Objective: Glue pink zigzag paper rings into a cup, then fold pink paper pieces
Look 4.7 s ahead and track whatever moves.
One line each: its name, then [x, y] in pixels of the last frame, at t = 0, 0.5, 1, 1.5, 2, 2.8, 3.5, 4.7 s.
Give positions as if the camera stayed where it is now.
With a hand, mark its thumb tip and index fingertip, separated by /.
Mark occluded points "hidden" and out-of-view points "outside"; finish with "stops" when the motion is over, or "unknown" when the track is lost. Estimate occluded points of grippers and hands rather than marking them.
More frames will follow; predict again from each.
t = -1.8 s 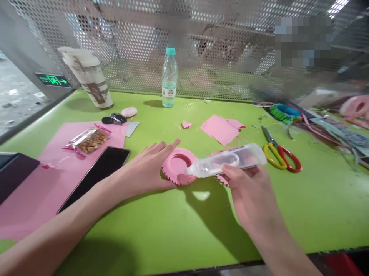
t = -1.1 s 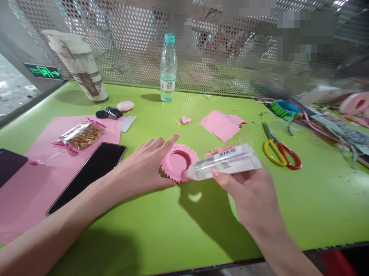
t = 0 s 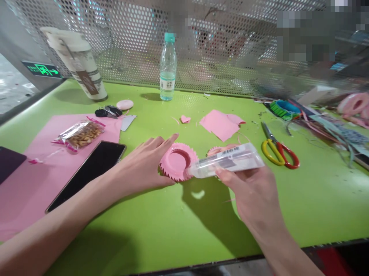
clear glue bottle: [228, 161] [231, 158] [221, 158] [228, 147] [145, 113] [135, 115] [130, 116] [130, 116]
pink zigzag paper ring: [218, 152] [218, 152] [218, 152] [218, 152] [218, 152] [222, 165] [222, 163] [184, 151]
left hand: [180, 179]/[178, 136] [178, 179]/[177, 135] [182, 178]/[177, 135] [179, 174]/[175, 127] [155, 119]/[151, 113] unknown
right hand: [213, 164]/[219, 154] [216, 163]/[224, 152] [202, 169]/[207, 156] [237, 138]/[234, 137] [189, 160]/[178, 155] [229, 151]/[225, 147] [233, 146]/[224, 143] [192, 169]/[185, 169]

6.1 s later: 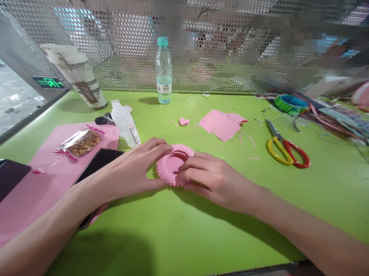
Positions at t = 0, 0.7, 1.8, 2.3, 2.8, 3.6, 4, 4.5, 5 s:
clear glue bottle: [126, 124] [126, 124] [126, 124] [126, 124] [126, 124] [126, 124] [126, 124] [124, 125] [117, 111]
pink zigzag paper cup stack: [174, 166] [175, 166] [177, 166] [178, 167] [180, 168] [173, 167] [173, 165] [163, 142] [159, 134]
pink zigzag paper ring: [175, 164] [176, 164] [178, 164] [178, 165] [180, 166] [173, 165] [173, 163] [163, 140] [159, 131]
left hand: [170, 181]/[176, 154] [171, 182]/[176, 151] [176, 181]/[176, 153] [175, 182]/[175, 154] [178, 186]/[180, 149] [114, 117]/[117, 109] [119, 112]/[102, 91] [133, 119]/[112, 97] [134, 117]/[124, 110]
right hand: [183, 184]/[180, 185] [182, 187]/[182, 181] [180, 186]/[182, 151] [180, 186]/[182, 151] [180, 185]/[181, 152] [185, 193]/[173, 174] [182, 182]/[174, 171] [171, 156]/[165, 143] [153, 146]/[155, 130]

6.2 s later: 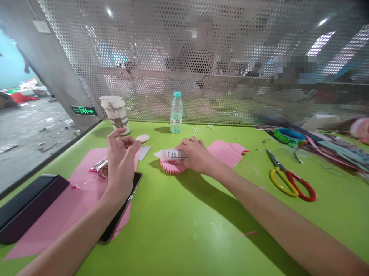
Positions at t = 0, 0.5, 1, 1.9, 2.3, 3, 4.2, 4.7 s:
clear glue bottle: [171, 155] [194, 130] stops
red and yellow scissors: [288, 178] [288, 178] [288, 178] [288, 178] [288, 178] [281, 174] [171, 156] [195, 165]
black smartphone: [121, 208] [121, 208] [121, 208] [121, 208] [121, 208] [127, 189] [124, 192] [121, 182]
left hand: [140, 141]/[128, 130] [152, 148]/[145, 137] [169, 168]/[164, 152] [174, 159]/[171, 148] [174, 158]/[172, 146] [138, 190]/[136, 172] [132, 189]/[130, 174] [130, 179]/[129, 161]
right hand: [178, 161]/[176, 155] [189, 137]/[190, 132] [190, 137]/[193, 133] [176, 157]/[175, 146] [177, 156]/[176, 146] [287, 181]/[291, 180] [177, 162]/[179, 156] [202, 174]/[207, 179]

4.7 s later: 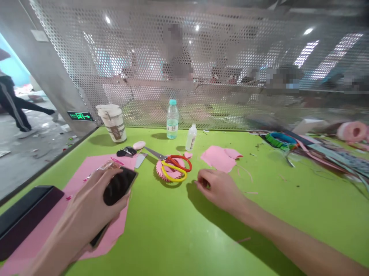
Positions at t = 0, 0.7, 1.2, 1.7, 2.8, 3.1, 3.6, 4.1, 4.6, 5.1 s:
black smartphone: [116, 192] [179, 164] [180, 162] [178, 160] [167, 150] stops
clear and pink snack packet: [107, 166] [107, 166] [107, 166] [107, 166] [112, 171] [111, 170] [109, 168] [106, 162] [101, 155] [101, 157]
large pink paper sheet: [72, 201] [72, 201] [72, 201] [72, 201] [72, 201] [72, 201] [72, 201] [88, 214] [87, 210] [71, 189]
left hand: [126, 188]/[125, 169] [185, 177]/[188, 159] [177, 176]/[193, 160] [175, 172]/[190, 158] [112, 175]/[113, 159] [112, 175]/[113, 156] [109, 175]/[115, 161] [106, 167]/[108, 159] [104, 160]/[100, 147] outside/[43, 189]
right hand: [198, 180]/[202, 186] [200, 189]/[203, 195] [200, 190]/[201, 195] [199, 189]/[202, 195] [199, 189]/[201, 195] [198, 189]/[201, 194] [186, 187]/[187, 192] [99, 266]/[109, 220] [115, 224]/[116, 224] [82, 174]/[85, 183]

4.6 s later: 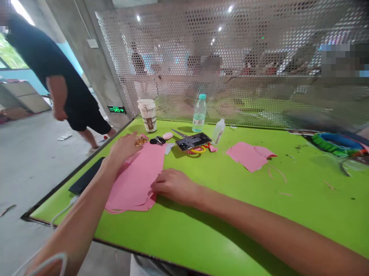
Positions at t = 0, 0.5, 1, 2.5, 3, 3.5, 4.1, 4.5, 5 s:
large pink paper sheet: [135, 178] [127, 161] [163, 161] [214, 213] [226, 242] [229, 254] [251, 236] [233, 166] [234, 142]
left hand: [143, 145]/[140, 134] [92, 155]/[110, 159] [126, 166]/[119, 157] [186, 164]/[186, 167] outside/[222, 253] [187, 257]/[212, 268] [186, 216]/[197, 218] [217, 163]/[205, 160] [216, 143]/[209, 142]
right hand: [153, 193]/[153, 194] [138, 150]/[140, 157] [212, 129]/[215, 123] [229, 166]/[229, 171] [267, 238]/[261, 244] outside/[260, 253] [305, 251]/[298, 256] [257, 159]/[257, 162] [238, 124]/[240, 128]

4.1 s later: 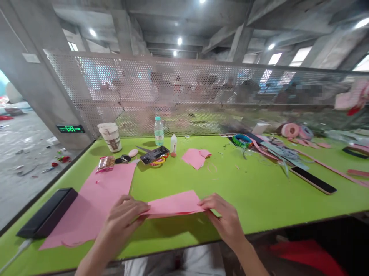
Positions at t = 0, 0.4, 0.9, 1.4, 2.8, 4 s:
large pink paper sheet: [173, 205] [164, 174] [165, 163] [168, 160] [169, 156] [168, 136]
left hand: [144, 210]/[150, 209] [161, 169]/[154, 169] [162, 155]/[157, 156] [168, 152]/[165, 156] [163, 155]/[156, 154] [160, 131]/[159, 137]
right hand: [205, 205]/[202, 209] [183, 161]/[183, 164] [172, 141]/[174, 144] [171, 142]/[173, 144] [177, 135]/[180, 139] [173, 135]/[175, 129]

